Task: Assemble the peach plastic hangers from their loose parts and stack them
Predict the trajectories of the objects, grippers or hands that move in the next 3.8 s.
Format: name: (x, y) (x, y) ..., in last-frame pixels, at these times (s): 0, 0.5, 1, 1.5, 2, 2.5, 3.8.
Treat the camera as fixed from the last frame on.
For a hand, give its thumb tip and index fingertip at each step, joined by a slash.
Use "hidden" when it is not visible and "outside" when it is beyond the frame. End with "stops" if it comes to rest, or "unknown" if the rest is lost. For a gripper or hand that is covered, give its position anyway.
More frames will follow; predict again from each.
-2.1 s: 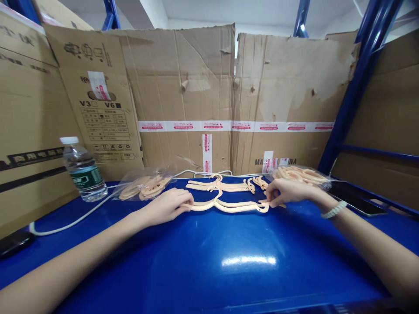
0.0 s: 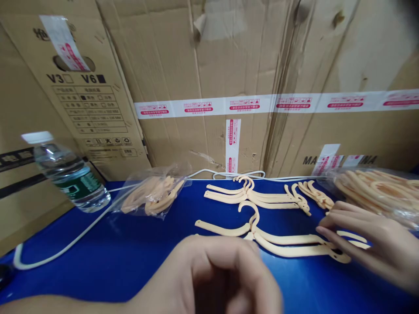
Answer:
peach plastic hanger: (253, 237) (252, 236) (251, 233) (256, 238) (258, 244) stops
left hand: (279, 309)/outside (218, 248)/(225, 229) (213, 236)/(221, 234) (221, 225)/(226, 219) (215, 205)/(222, 198) (216, 209)/(224, 204) (213, 208)/(218, 208)
right hand: (323, 235)/(321, 238) (327, 255)/(300, 220) (321, 249)/(308, 231) (384, 162)/(371, 174) (313, 206)/(307, 203) (298, 211)/(305, 211) (307, 207)/(309, 201)

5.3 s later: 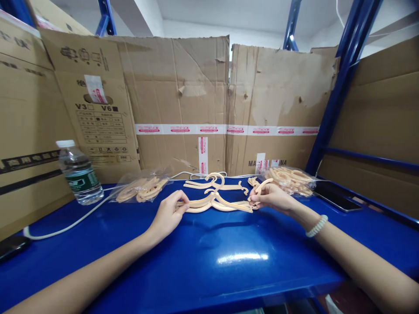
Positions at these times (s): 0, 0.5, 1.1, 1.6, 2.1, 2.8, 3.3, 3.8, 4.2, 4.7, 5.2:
left hand: (187, 203)/(187, 206) (184, 202)/(185, 203) (184, 203)/(185, 204) (185, 204)/(186, 205) (190, 206)/(189, 209) (186, 205)/(187, 207) (186, 205)/(187, 208) (189, 207)/(190, 210) (190, 208)/(190, 210) (192, 208)/(190, 210) (177, 202)/(183, 205)
right hand: (251, 200)/(253, 199) (249, 201)/(250, 202) (247, 199)/(252, 200) (246, 198)/(252, 199) (246, 194)/(254, 194) (245, 198)/(251, 199) (246, 200)/(252, 200) (245, 198)/(252, 198) (246, 196)/(252, 197) (246, 196)/(252, 197) (258, 183)/(256, 184)

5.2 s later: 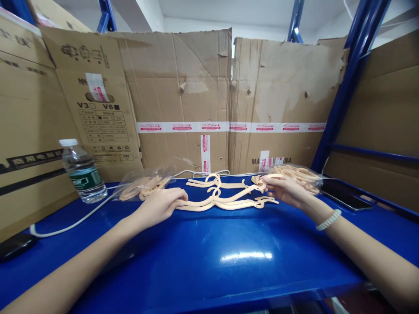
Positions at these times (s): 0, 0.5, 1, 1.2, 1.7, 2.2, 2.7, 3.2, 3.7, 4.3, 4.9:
peach plastic hanger: (214, 197) (214, 208) (214, 208) (215, 204) stops
left hand: (179, 200)/(185, 203) (184, 210)/(185, 214) (183, 208)/(184, 214) (185, 207)/(187, 211) (187, 208)/(187, 209) (191, 207)/(198, 200) (190, 203)/(197, 201) (189, 203)/(195, 203) (187, 200)/(194, 201) (184, 200)/(183, 202) (183, 199)/(187, 199)
right hand: (262, 180)/(260, 182) (265, 204)/(267, 203) (267, 208)/(267, 206) (267, 205)/(267, 204) (260, 199)/(258, 197) (252, 207)/(250, 197) (252, 205)/(252, 201) (256, 190)/(256, 190) (264, 178)/(271, 184) (261, 180)/(271, 188) (260, 181)/(264, 186)

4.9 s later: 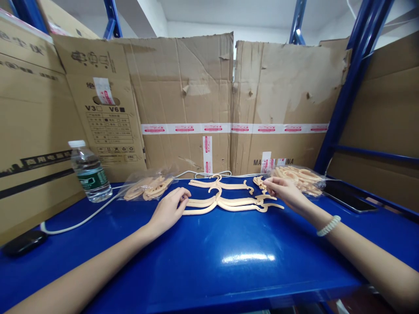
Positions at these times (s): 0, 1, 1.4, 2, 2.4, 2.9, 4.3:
peach plastic hanger: (218, 184) (218, 184) (217, 182) (218, 179) (214, 169) (216, 186) (215, 194)
left hand: (185, 198)/(189, 199) (194, 191)/(197, 188) (201, 187)/(203, 183) (202, 182)/(204, 183) (200, 178)/(204, 178) (197, 198)/(202, 200) (195, 201)/(201, 200)
right hand: (262, 182)/(266, 186) (252, 181)/(257, 185) (245, 186)/(249, 188) (251, 174)/(257, 173) (251, 174)/(254, 176) (252, 189)/(255, 193) (251, 197)/(255, 196)

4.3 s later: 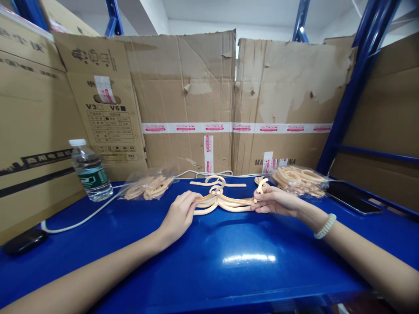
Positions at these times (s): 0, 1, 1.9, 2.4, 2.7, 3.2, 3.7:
peach plastic hanger: (217, 194) (216, 188) (218, 199) (216, 187) (217, 188) (218, 214) (218, 206)
left hand: (196, 201)/(202, 201) (201, 204)/(205, 202) (198, 203)/(203, 204) (200, 202)/(202, 200) (199, 202)/(201, 204) (196, 217)/(196, 220) (192, 207)/(192, 213)
right hand: (253, 198)/(257, 196) (251, 192)/(258, 192) (250, 202)/(257, 201) (255, 187)/(257, 189) (268, 174)/(266, 177) (274, 213)/(273, 210) (270, 207)/(271, 205)

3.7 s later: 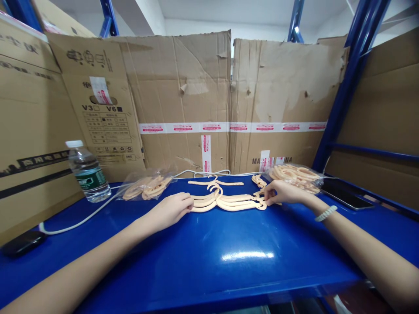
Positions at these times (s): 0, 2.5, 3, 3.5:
left hand: (189, 206)/(189, 212) (194, 210)/(195, 208) (192, 210)/(193, 210) (189, 194)/(195, 192)

